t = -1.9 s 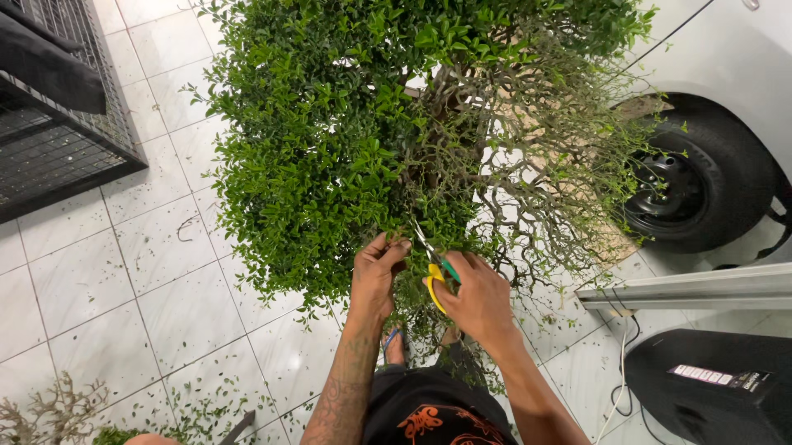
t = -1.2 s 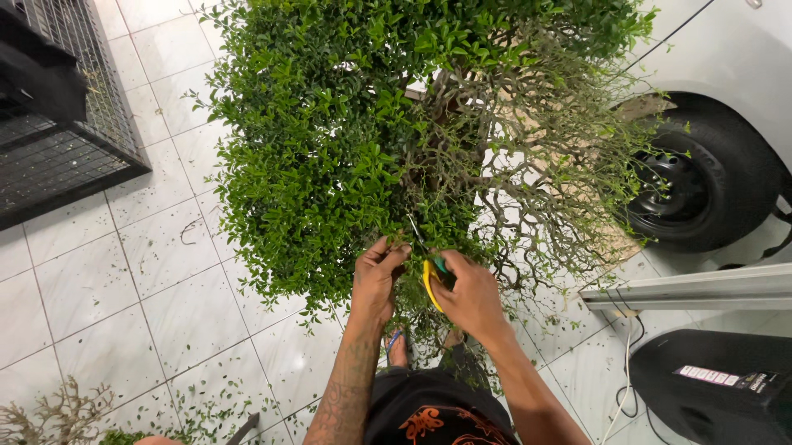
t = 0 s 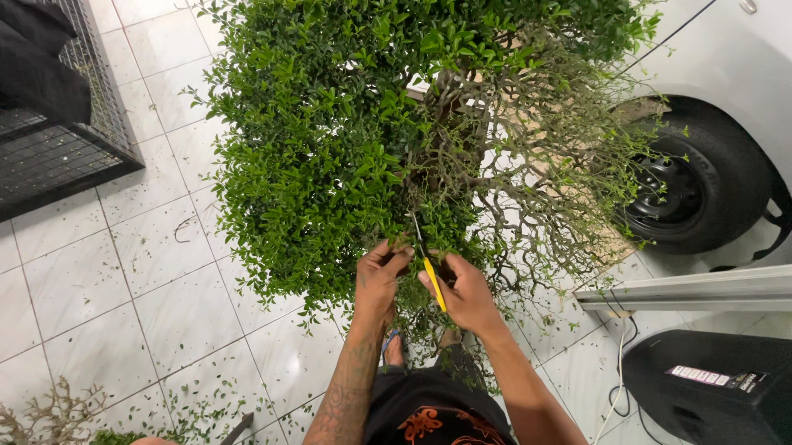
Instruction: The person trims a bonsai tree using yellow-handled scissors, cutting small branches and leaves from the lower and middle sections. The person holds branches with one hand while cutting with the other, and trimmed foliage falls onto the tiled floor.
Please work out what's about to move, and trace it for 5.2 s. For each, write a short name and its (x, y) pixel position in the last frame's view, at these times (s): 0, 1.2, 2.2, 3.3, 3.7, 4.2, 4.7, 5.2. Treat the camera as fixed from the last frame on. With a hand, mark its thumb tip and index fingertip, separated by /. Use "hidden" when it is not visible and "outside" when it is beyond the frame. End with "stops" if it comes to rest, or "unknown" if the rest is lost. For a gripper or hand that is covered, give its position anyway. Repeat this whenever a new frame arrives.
scissors with yellow and green handles: (428, 263) (437, 267) (439, 270) (441, 275) (445, 279) (439, 287) (442, 280) (440, 279)
left hand: (416, 251)/(412, 246) (418, 251)/(408, 254) (417, 255)/(410, 252) (419, 249)/(406, 255) (410, 248)/(409, 255) (406, 247)/(397, 245) stops
right hand: (423, 277)/(426, 266) (437, 274)/(436, 280) (439, 268)/(433, 283) (443, 275)/(429, 283) (445, 295)/(433, 282) (442, 307)/(444, 271) (449, 296)/(444, 265) (444, 295)/(440, 265)

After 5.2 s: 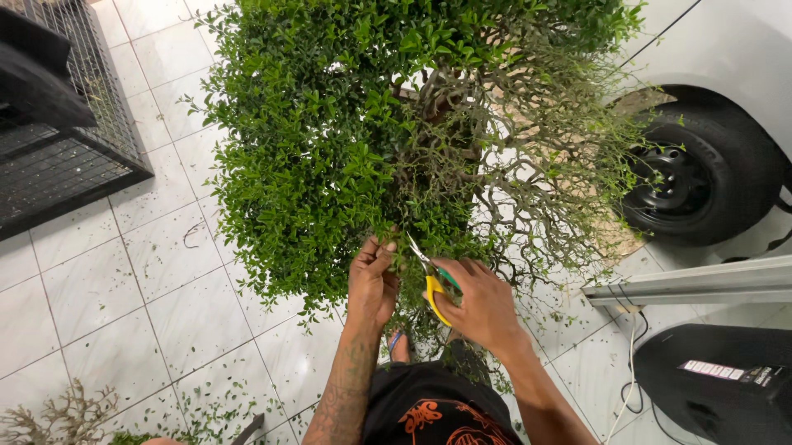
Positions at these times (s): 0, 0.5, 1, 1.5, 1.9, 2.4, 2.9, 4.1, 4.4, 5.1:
scissors with yellow and green handles: (432, 274) (441, 270) (441, 285) (436, 282) (453, 296) (446, 282) (452, 293) (462, 292) (457, 288) (478, 283)
left hand: (392, 241)/(387, 239) (397, 243)/(389, 241) (405, 242)/(401, 240) (402, 250)/(395, 234) (396, 253)/(395, 254) (415, 253)/(415, 251) (412, 253)/(413, 247) (413, 246)/(421, 262) (416, 245)/(421, 262) (401, 238)/(395, 225)
right hand: (436, 291)/(432, 261) (448, 286)/(442, 259) (444, 298)/(430, 287) (435, 296)/(429, 286) (452, 316)/(446, 281) (450, 296)/(445, 265) (451, 315)/(443, 291) (466, 308)/(461, 278) (460, 302)/(455, 275) (469, 297)/(476, 262)

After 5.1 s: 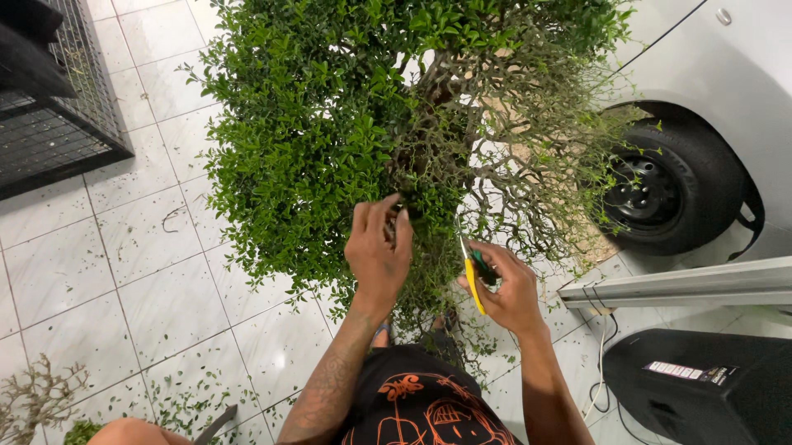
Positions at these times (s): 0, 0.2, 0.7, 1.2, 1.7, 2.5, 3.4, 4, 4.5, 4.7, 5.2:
scissors with yellow and green handles: (469, 265) (457, 253) (441, 229) (432, 225) (436, 223) (449, 236) (449, 229) (464, 233) (455, 233) (450, 256) (445, 239)
left hand: (399, 214)/(394, 201) (412, 192)/(400, 185) (407, 195)/(403, 189) (406, 193)/(403, 189) (405, 194)/(404, 190) (409, 188)/(404, 187) (413, 190)/(404, 194) (429, 196)/(412, 196) (415, 206)/(427, 194) (414, 211)/(424, 206) (414, 214)/(425, 213)
right hand: (460, 277)/(469, 243) (447, 272)/(454, 243) (444, 225)/(428, 232) (431, 232)/(426, 226) (435, 233)/(430, 223) (448, 247)/(439, 241) (452, 237)/(436, 228) (465, 242)/(453, 234) (453, 250)/(454, 225) (452, 266)/(450, 246) (444, 252)/(448, 226)

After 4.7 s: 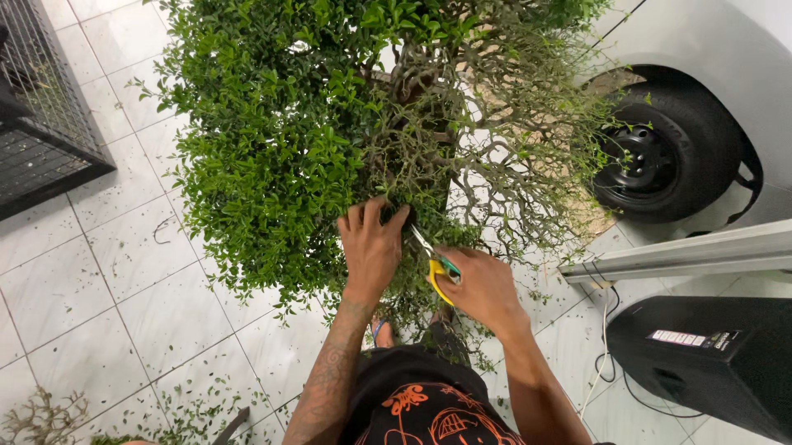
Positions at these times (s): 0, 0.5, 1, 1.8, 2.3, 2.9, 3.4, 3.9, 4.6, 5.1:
scissors with yellow and green handles: (436, 261) (428, 244) (428, 237) (424, 231) (429, 242) (429, 239) (428, 230) (430, 242) (424, 240) (424, 238)
right hand: (437, 272)/(435, 249) (428, 258)/(431, 229) (429, 257)/(427, 230) (425, 244)/(426, 224) (431, 259)/(430, 234) (426, 256)/(433, 229) (434, 244)/(430, 220) (428, 260)/(436, 232) (423, 254)/(426, 228) (424, 249)/(422, 226)

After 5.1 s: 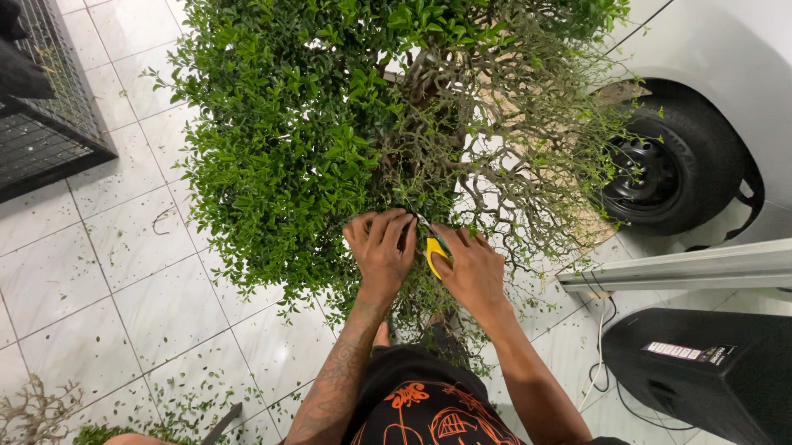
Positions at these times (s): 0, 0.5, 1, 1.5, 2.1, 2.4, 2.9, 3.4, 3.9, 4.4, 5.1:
right hand: (434, 251)/(433, 228) (438, 264)/(427, 261) (438, 242)/(426, 244) (443, 250)/(427, 253) (436, 259)/(426, 251) (434, 265)/(433, 252) (435, 265)/(448, 240) (433, 253)/(445, 229) (430, 261)/(445, 237) (435, 252)/(444, 231) (438, 264)/(445, 239)

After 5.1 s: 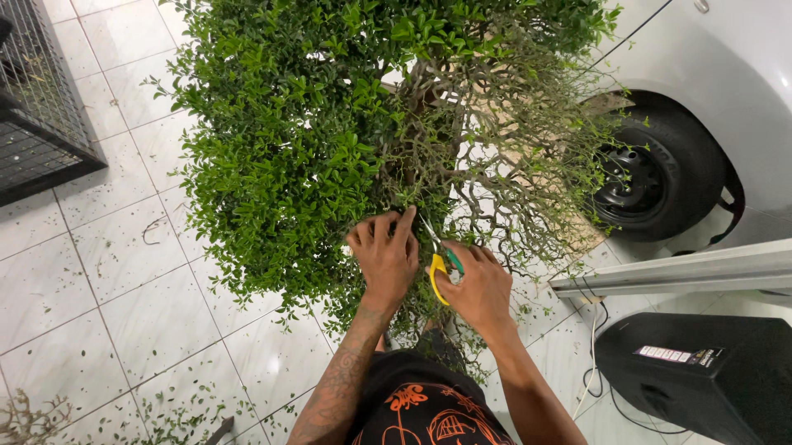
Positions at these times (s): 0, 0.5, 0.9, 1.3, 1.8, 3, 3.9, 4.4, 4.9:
scissors with yellow and green handles: (439, 252) (437, 245) (438, 245) (437, 261) (444, 248) (438, 239) (441, 232) (435, 247) (445, 240)
left hand: (402, 227)/(413, 210) (399, 232)/(411, 210) (400, 230)/(410, 210) (404, 231)/(410, 219) (406, 228)/(411, 229) (404, 228)/(407, 228) (403, 228)/(408, 226) (406, 229)/(399, 211) (406, 231)/(407, 229)
right hand: (436, 269)/(443, 244) (438, 259)/(439, 233) (442, 262)/(439, 237) (429, 280)/(434, 256) (439, 263)/(450, 237) (440, 257)/(443, 234) (447, 250)/(446, 227) (443, 263)/(439, 246) (448, 258)/(443, 237)

